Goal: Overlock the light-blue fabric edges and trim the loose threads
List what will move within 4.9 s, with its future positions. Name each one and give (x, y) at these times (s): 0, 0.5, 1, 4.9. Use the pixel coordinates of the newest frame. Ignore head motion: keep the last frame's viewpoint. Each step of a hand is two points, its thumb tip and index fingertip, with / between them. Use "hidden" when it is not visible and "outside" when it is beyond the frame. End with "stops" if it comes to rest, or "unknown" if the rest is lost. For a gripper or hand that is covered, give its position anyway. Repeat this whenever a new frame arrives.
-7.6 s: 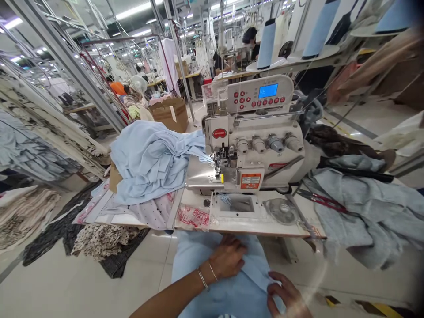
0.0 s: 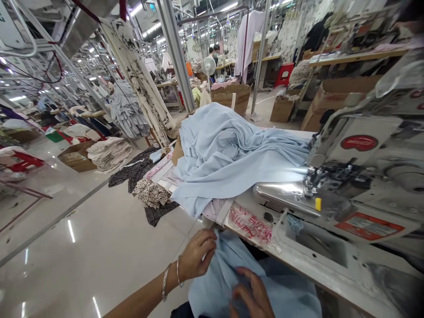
light-blue fabric piece: (225, 274) (237, 279) (227, 206) (228, 183)
left hand: (214, 250)/(219, 252) (214, 274)/(211, 288) (238, 156)/(266, 141) (301, 203)/(303, 178)

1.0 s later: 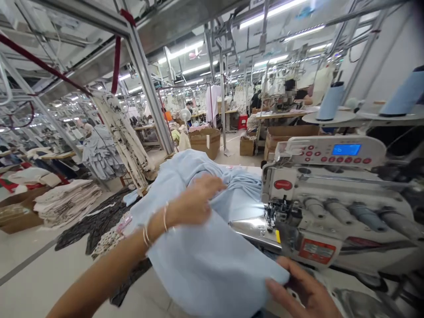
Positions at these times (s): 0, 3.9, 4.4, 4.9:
light-blue fabric piece: (209, 252) (208, 225) (199, 216) (197, 217)
left hand: (209, 201)/(228, 187) (266, 239)/(262, 215) (261, 218)/(258, 201) (244, 211)/(244, 204)

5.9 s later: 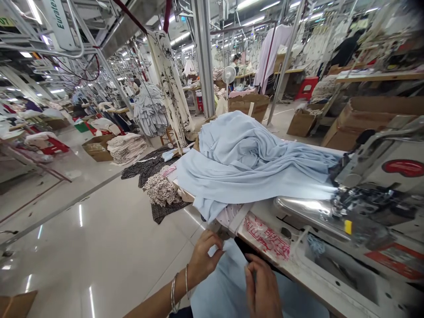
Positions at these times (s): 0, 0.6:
left hand: (222, 249)/(221, 253) (213, 250)/(213, 251)
right hand: (250, 272)/(248, 271) (246, 264)/(244, 265)

